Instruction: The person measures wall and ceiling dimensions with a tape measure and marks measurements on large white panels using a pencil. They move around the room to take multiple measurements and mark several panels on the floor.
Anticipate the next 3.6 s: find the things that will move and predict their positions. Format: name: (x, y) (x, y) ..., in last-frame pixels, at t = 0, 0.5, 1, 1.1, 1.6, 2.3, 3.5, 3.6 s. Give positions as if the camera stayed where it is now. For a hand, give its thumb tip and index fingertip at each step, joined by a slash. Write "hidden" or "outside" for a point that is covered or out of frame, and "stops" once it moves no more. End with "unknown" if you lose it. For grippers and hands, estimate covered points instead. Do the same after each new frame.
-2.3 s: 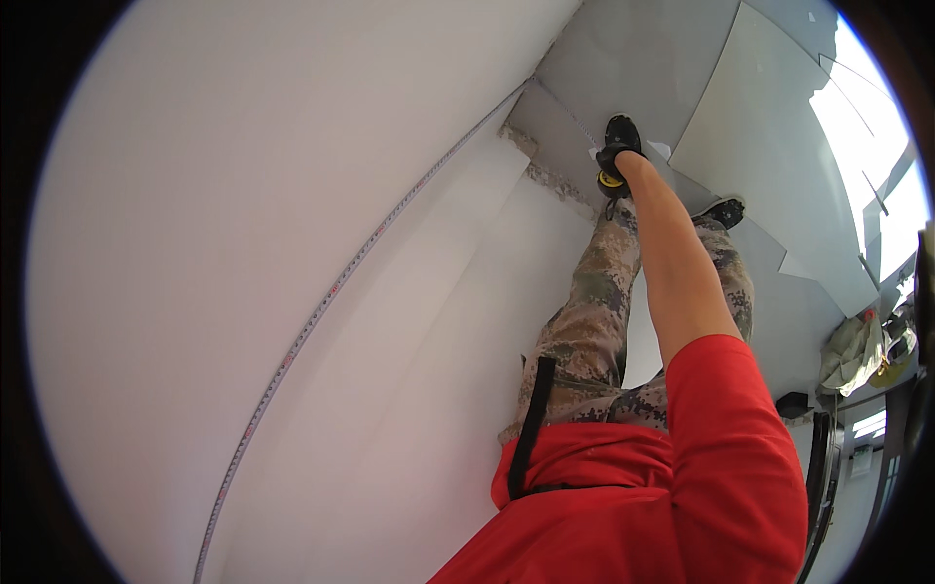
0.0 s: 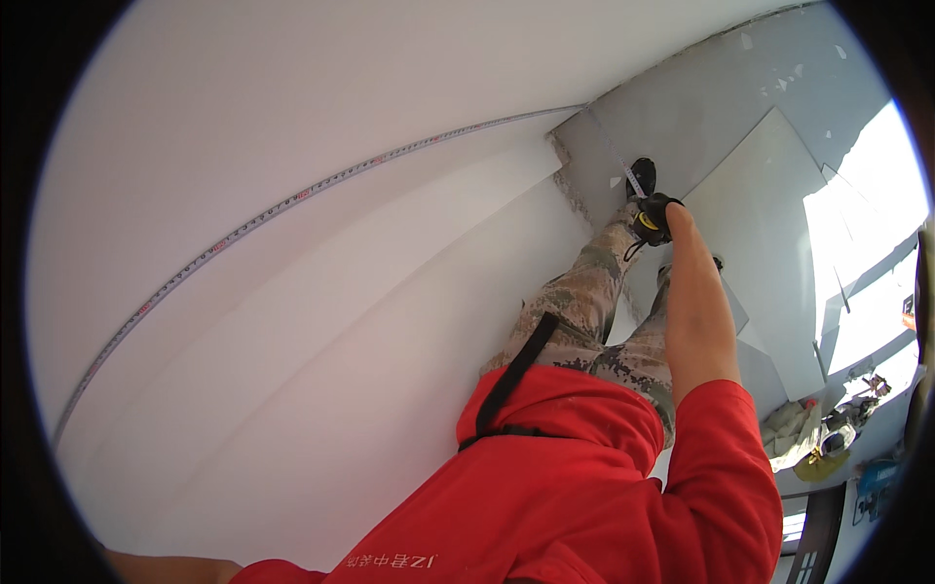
yellow and black tape measure: (647, 226) (657, 258) outside outside outside hidden hidden hidden
right hand: (640, 204)/(641, 214) (650, 230)/(653, 238) (727, 352)/(729, 362) (742, 358)/(748, 361) (838, 375)/(833, 372) (804, 483)/(790, 483) unknown

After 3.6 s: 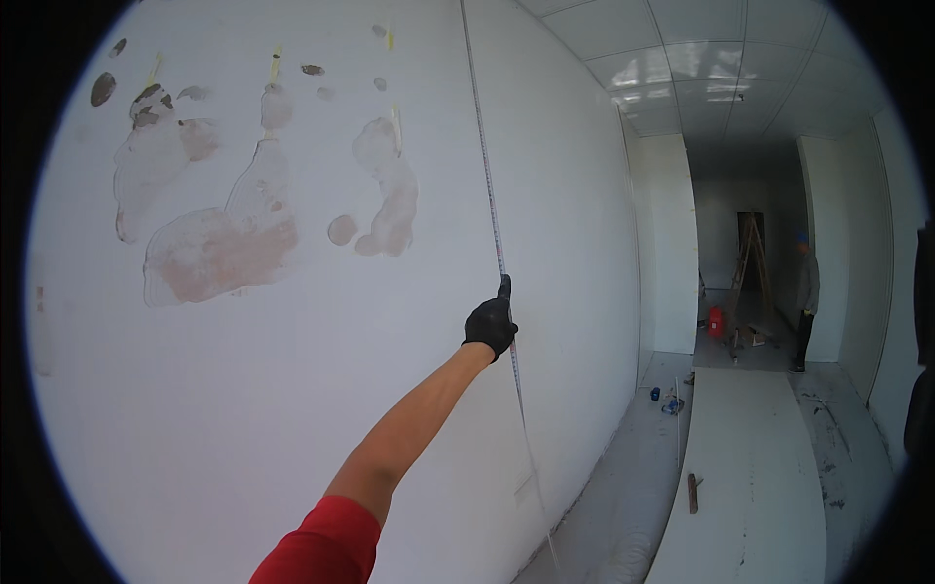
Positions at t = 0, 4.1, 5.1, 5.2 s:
yellow and black tape measure: hidden outside (719, 428) (721, 416)
right hand: outside (654, 579)/outside (698, 517)/(701, 530) (698, 520)/(701, 533)

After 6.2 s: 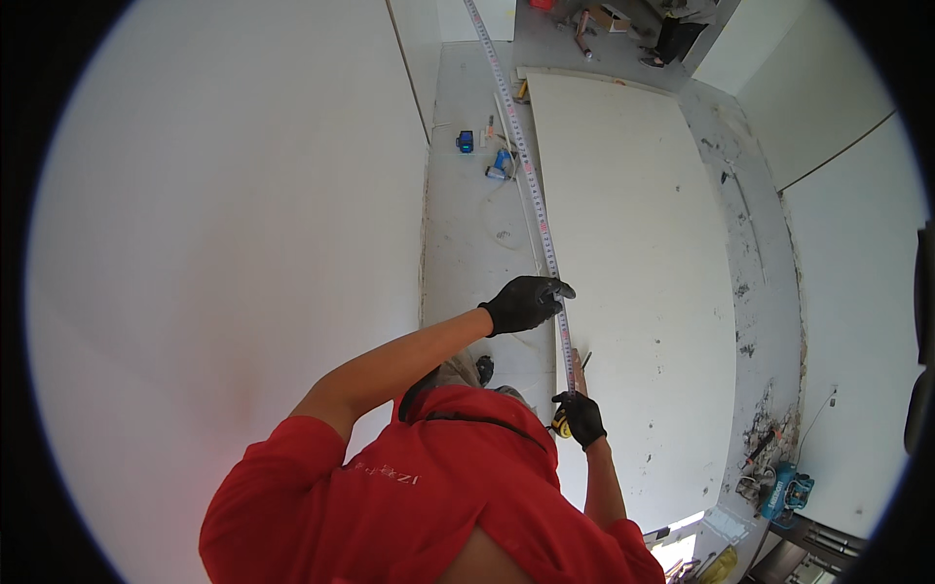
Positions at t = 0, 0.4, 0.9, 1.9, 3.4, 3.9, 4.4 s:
yellow and black tape measure: (562, 425) (573, 293) (558, 92) (672, 31) outside outside outside
left hand: (561, 305)/(571, 292) (525, 121)/(531, 123) (531, 36)/(538, 43) (664, 23)/(671, 28) outside outside outside
right hand: (566, 402)/(556, 402) (573, 289)/(564, 299) (561, 108)/(555, 117) (684, 34)/(675, 37) unknown

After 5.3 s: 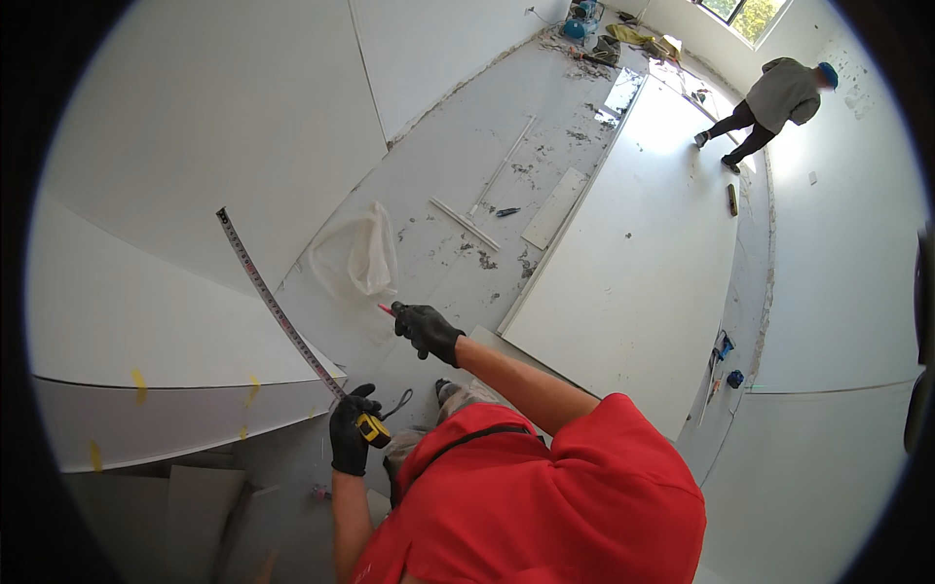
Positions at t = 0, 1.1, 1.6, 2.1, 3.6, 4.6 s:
yellow and black tape measure: (373, 431) (382, 380) (413, 423) (466, 421) (516, 320) (562, 292)
pink pencil: (389, 311) (393, 363) (438, 411) hidden hidden hidden
left hand: (346, 397)/(363, 401) (380, 311)/(391, 320) (423, 181)/(432, 191) (561, 301)/(563, 314) (606, 207)/(609, 210) (589, 193)/(586, 205)
right hand: (395, 308)/(400, 330) (382, 365)/(385, 368) (424, 406)/(423, 406) (481, 409)/(477, 408) (526, 316)/(522, 319) (575, 281)/(570, 284)

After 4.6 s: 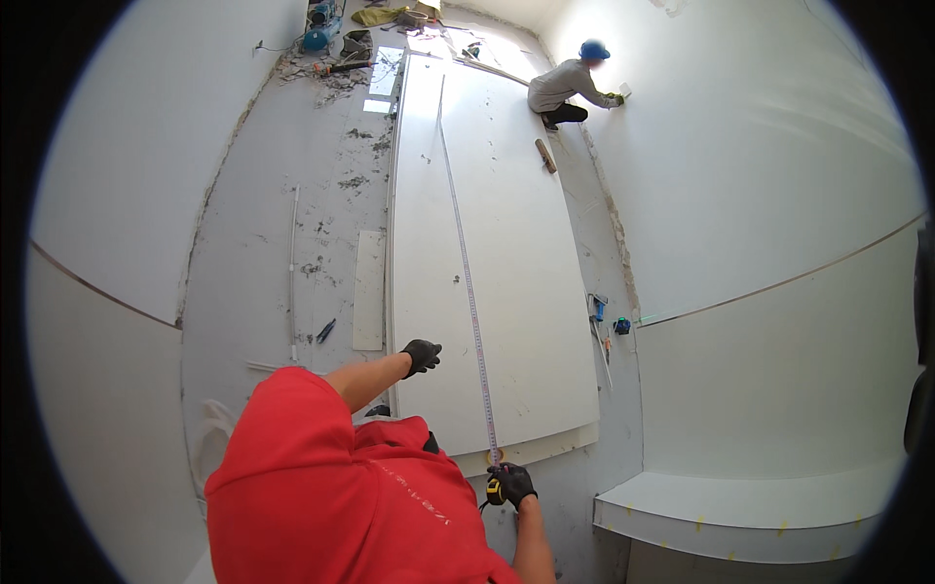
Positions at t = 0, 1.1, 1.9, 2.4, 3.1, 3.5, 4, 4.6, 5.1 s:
yellow and black tape measure: (495, 491) (494, 378) (488, 378) (506, 391) (507, 477) (490, 475) (490, 476) (494, 470) hidden
pink pencil: hidden hidden hidden hidden (511, 467) (494, 466) (494, 469) (508, 428) (504, 435)
left hand: (445, 347)/(446, 356) (322, 394)/(324, 385) (310, 398)/(309, 391) (349, 406)/(346, 400) (485, 483)/(477, 482) (490, 462)/(487, 465) (489, 458)/(489, 460) (494, 459)/(494, 462) (492, 466)/(490, 468)
right hand: (500, 473)/(494, 474) (487, 357)/(481, 358) (484, 358)/(478, 362) (502, 370)/(501, 374) (509, 465)/(507, 469) (493, 465)/(489, 467) (491, 467)/(489, 469) (519, 428)/(507, 427) (504, 432)/(500, 432)

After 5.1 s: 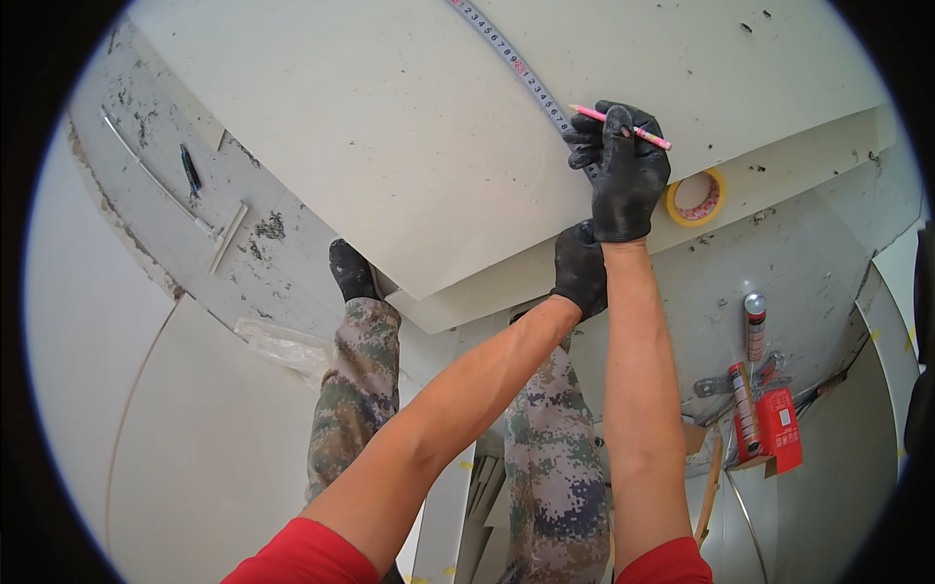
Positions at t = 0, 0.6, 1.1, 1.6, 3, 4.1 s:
yellow and black tape measure: hidden hidden hidden (644, 262) (485, 354) (263, 347)
pink pencil: (621, 126) (616, 130) (613, 132) (610, 131) (545, 437) (444, 382)
left hand: (620, 236)/(614, 238) (628, 244)/(614, 246) (627, 247)/(614, 247) (630, 254)/(619, 247) (461, 298)/(491, 301) (227, 301)/(251, 290)
right hand: (616, 110)/(602, 108) (595, 118)/(595, 114) (590, 122)/(590, 114) (589, 121)/(590, 112) (543, 420)/(535, 389) (431, 386)/(421, 369)

